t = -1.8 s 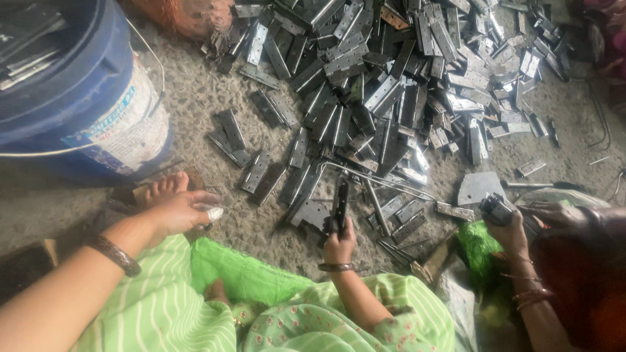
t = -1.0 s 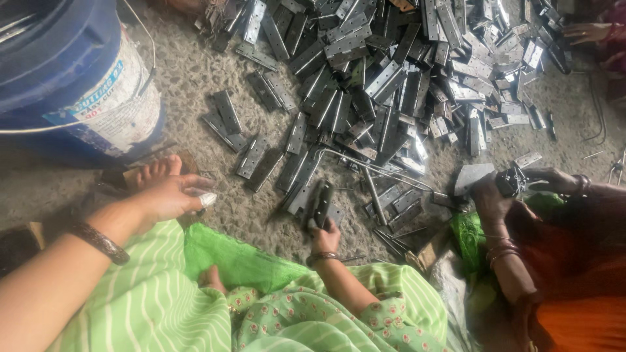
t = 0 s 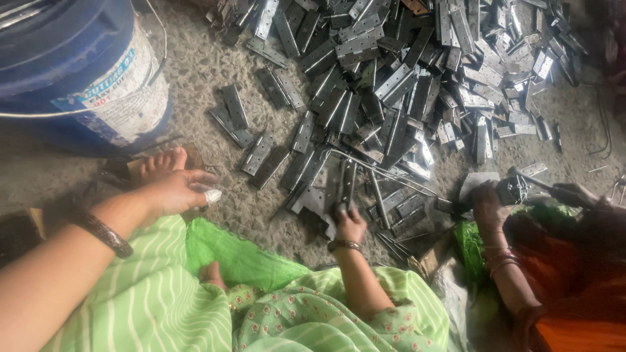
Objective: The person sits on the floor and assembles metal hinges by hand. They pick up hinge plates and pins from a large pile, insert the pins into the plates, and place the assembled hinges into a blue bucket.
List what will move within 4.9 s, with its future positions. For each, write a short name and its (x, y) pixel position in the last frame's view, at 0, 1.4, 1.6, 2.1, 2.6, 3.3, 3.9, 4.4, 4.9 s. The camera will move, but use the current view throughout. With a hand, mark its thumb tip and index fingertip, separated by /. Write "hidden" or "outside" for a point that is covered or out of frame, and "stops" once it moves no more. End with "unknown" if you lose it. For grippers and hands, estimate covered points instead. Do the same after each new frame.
dark steel hinge: (341, 186) (346, 194) (362, 191) (326, 203) (416, 194) hidden hidden hidden hidden
dark steel hinge: (257, 154) (257, 154) (257, 154) (257, 154) (257, 154) (257, 154) (273, 169) (357, 203) (334, 206)
left hand: (213, 200)/(214, 178) (214, 198)/(217, 178) (212, 198)/(214, 177) (204, 201)/(212, 181) (207, 194)/(209, 177) (198, 200)/(204, 185) (200, 200)/(199, 177) (231, 200)/(234, 184) (232, 182)/(242, 176)
right hand: (343, 205)/(346, 196) (339, 209)/(344, 200) (353, 198)/(356, 194) (332, 210)/(333, 211) (406, 197)/(403, 196) (266, 149)/(252, 125) (275, 160)/(262, 149) (362, 196)/(359, 188) (342, 205)/(326, 205)

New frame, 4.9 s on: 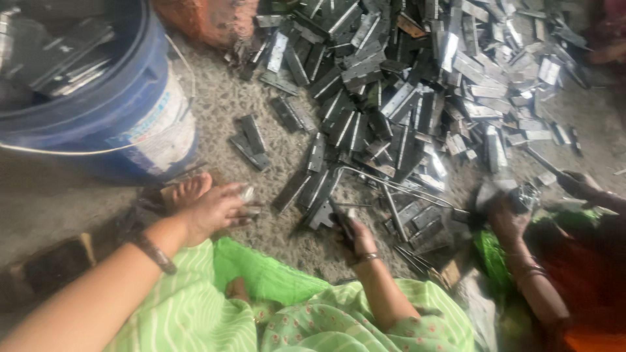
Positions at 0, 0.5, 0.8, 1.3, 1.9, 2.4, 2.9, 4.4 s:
dark steel hinge: (342, 220) (336, 228) (334, 221) (334, 222) (348, 201) (359, 209) (383, 210) hidden
left hand: (246, 202)/(255, 196) (239, 170)/(270, 177) (254, 194)/(268, 185) (255, 211)/(268, 192) (253, 214)/(265, 194) (253, 215)/(264, 196) (246, 217)/(256, 201) (220, 222)/(230, 204)
right hand: (350, 220)/(336, 220) (339, 230)/(333, 227) (333, 231)/(332, 228) (328, 236)/(327, 233) (335, 227)/(336, 217) (349, 212)/(350, 203) (383, 216)/(384, 215) (296, 193)/(292, 187)

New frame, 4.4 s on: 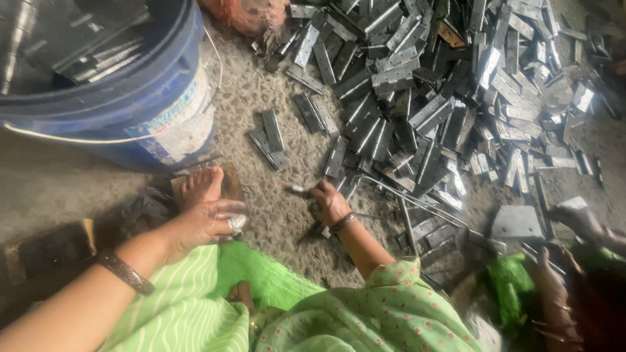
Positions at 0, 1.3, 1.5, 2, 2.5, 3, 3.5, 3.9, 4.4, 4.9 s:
dark steel hinge: (305, 193) (371, 228) (387, 225) (414, 224) (255, 194) hidden hidden hidden hidden hidden
dark steel hinge: (273, 131) (273, 131) (273, 131) (273, 131) (273, 131) (273, 131) (293, 126) (326, 177) (377, 227) (342, 199)
left hand: (237, 231)/(248, 210) (266, 229)/(271, 205) (266, 226)/(271, 207) (253, 227)/(261, 208) (268, 233)/(268, 214) (221, 238)/(234, 215) (209, 227)/(214, 207) (225, 218)/(237, 204) (274, 224)/(287, 205) (273, 225)/(285, 207)
right hand: (315, 201)/(312, 194) (362, 246)/(364, 234) (376, 233)/(380, 227) (407, 236)/(420, 231) (256, 193)/(242, 161) (279, 169)/(293, 141) (296, 159)/(297, 138) (329, 178)/(325, 171) (372, 237)/(365, 227) (371, 238)/(373, 229)

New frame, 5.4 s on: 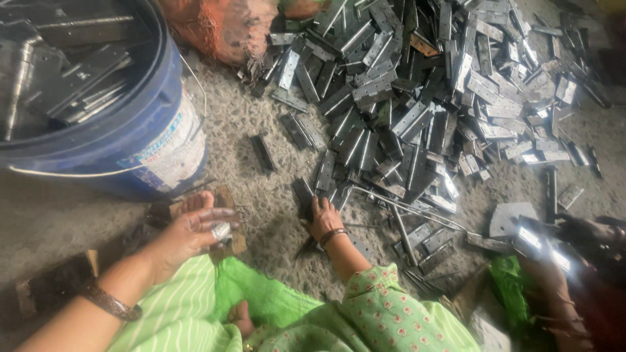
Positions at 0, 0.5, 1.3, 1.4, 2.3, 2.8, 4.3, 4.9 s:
dark steel hinge: (304, 197) (312, 204) (344, 253) (347, 260) (341, 260) (409, 176) hidden hidden
dark steel hinge: (318, 218) (318, 218) (318, 218) (318, 218) (318, 218) (318, 218) (318, 207) (329, 202)
left hand: (221, 236)/(235, 218) (220, 236)/(233, 218) (250, 230)/(259, 215) (255, 227)/(263, 212) (259, 228)/(271, 210) (236, 236)/(246, 220) (208, 246)/(215, 235) (208, 243)/(216, 231)
right hand: (306, 223)/(318, 197) (327, 206)/(324, 204) (342, 269)/(346, 264) (341, 270)/(349, 262) (341, 270)/(340, 261) (380, 180)/(393, 177) (303, 211)/(326, 199) (321, 210)/(337, 203)

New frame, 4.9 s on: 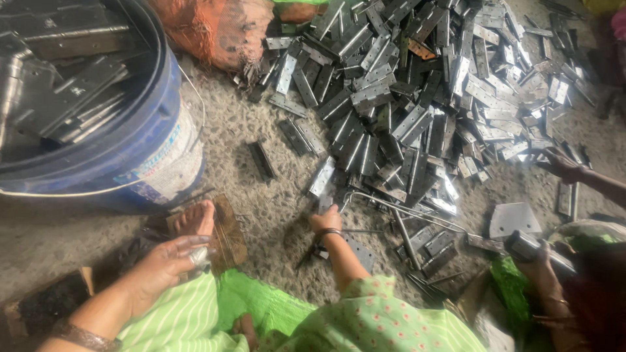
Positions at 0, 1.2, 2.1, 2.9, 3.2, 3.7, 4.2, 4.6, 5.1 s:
dark steel hinge: (262, 160) (262, 160) (262, 160) (268, 163) (283, 192) (330, 250) (341, 241) (441, 185) hidden
dark steel hinge: (324, 206) (339, 241) (241, 254) hidden hidden hidden hidden hidden hidden
dark steel hinge: (339, 281) (339, 281) (339, 281) (339, 281) (339, 281) (339, 281) (339, 281) (339, 281) (327, 191)
left hand: (200, 257)/(209, 244) (235, 250)/(242, 233) (236, 257)/(241, 236) (180, 266)/(187, 250) (185, 260)/(194, 248) (237, 240)/(246, 223) (248, 234)/(256, 216) (263, 236)/(271, 218) (252, 243)/(256, 228)
right hand: (316, 215)/(332, 207) (346, 262)/(349, 253) (278, 236)/(269, 203) (281, 176)/(283, 172) (298, 196)/(297, 192) (348, 262)/(350, 256) (356, 257)/(357, 252) (430, 190)/(436, 189) (310, 193)/(313, 186)

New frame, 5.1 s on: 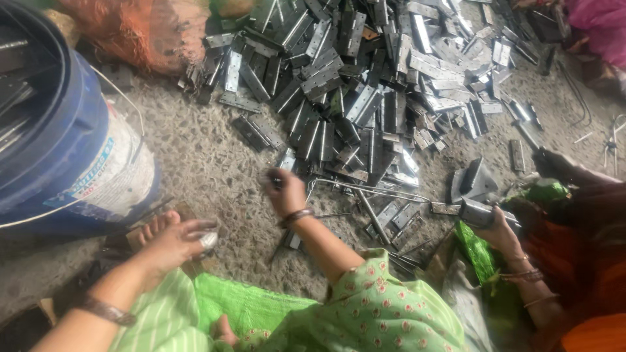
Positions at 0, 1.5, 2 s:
dark steel hinge: (276, 181) (299, 234) (294, 234)
left hand: (210, 244)/(214, 229) (190, 250)/(199, 233) (183, 252)/(192, 235)
right hand: (263, 185)/(266, 178) (309, 250)/(310, 231) (316, 239)/(309, 240)

